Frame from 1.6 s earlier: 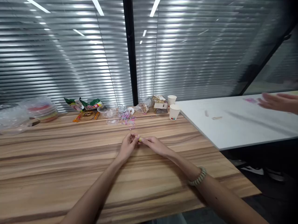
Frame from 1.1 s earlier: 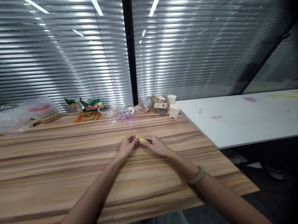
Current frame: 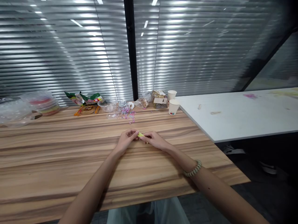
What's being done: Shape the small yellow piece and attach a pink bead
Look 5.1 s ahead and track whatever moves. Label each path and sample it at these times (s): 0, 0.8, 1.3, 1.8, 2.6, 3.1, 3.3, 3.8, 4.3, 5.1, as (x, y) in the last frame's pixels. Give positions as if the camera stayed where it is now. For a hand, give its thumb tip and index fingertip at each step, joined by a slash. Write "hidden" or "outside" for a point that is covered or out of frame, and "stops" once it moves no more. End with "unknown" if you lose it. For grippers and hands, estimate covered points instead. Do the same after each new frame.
right hand: (140, 137)/(144, 144) (138, 139)/(142, 145) (137, 136)/(135, 142) (140, 131)/(142, 140) (141, 137)/(136, 135) (141, 136)/(138, 139) (140, 137)/(137, 140) (139, 135)/(135, 135) (139, 135)/(138, 142) (138, 138)/(135, 141)

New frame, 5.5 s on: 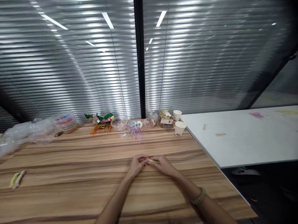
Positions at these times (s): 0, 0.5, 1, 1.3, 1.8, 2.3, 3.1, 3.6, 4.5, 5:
small yellow folded piece: (151, 161) (151, 161) (149, 159) (151, 160) (151, 160) (154, 153) (155, 153) (152, 158) (153, 160) (154, 152)
left hand: (151, 161)/(150, 160) (151, 163)/(150, 159) (149, 161)/(150, 159) (150, 160)/(151, 159) (151, 161)/(152, 159) (152, 157)/(154, 152) (153, 158)/(153, 151) (150, 156)/(147, 150) (153, 166)/(154, 156) (152, 158)/(155, 157)
right hand: (150, 163)/(147, 164) (150, 162)/(147, 163) (150, 161)/(147, 164) (151, 161)/(147, 163) (153, 162)/(150, 161) (153, 155)/(152, 154) (153, 155)/(152, 155) (150, 162)/(148, 161) (154, 163)/(156, 169) (155, 153)/(154, 158)

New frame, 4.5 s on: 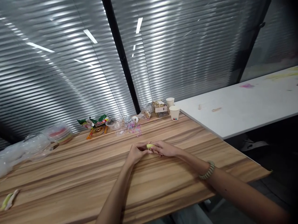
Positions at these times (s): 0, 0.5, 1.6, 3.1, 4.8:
small yellow folded piece: (150, 146) (151, 138) (148, 145) (145, 143) (126, 140)
left hand: (152, 152)/(152, 143) (149, 143)/(152, 143) (145, 141)/(148, 142) (148, 143)/(149, 142) (129, 138)/(132, 146)
right hand: (150, 147)/(155, 154) (151, 139)/(152, 145) (152, 147)/(146, 143) (161, 130)/(159, 132) (140, 135)/(141, 135)

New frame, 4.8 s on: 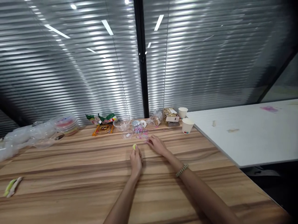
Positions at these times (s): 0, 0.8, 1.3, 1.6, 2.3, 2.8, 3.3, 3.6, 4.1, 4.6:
small yellow folded piece: (135, 147) (139, 151) (148, 155) (154, 157) (152, 153) (152, 155) (151, 155) (153, 160) (158, 171) (157, 174)
small pink elastic band: (147, 142) (153, 141) (153, 154) hidden hidden hidden hidden hidden (163, 168) (164, 165)
right hand: (148, 143)/(148, 143) (151, 139)/(150, 142) (153, 155)/(149, 153) (158, 156)/(156, 152) (157, 158)/(155, 154) (158, 159)/(154, 154) (159, 161)/(153, 158) (161, 160)/(158, 161) (168, 162)/(168, 164) (169, 163)/(170, 163)

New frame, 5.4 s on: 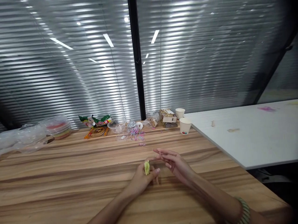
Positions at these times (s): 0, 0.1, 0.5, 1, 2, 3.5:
small yellow folded piece: (147, 167) (145, 164) (153, 162) (160, 166) (152, 159) (158, 166)
small pink elastic band: (161, 155) (162, 153) (159, 160) (156, 168) (155, 164) (159, 171)
left hand: (161, 168)/(159, 159) (158, 166)/(154, 154) (152, 160)/(158, 168) (159, 167)/(156, 177) (151, 162)/(152, 168) (156, 168)/(159, 173)
right hand: (162, 156)/(158, 152) (162, 154)/(158, 150) (159, 165)/(156, 156) (157, 173)/(153, 165) (157, 167)/(160, 172) (158, 167)/(157, 145)

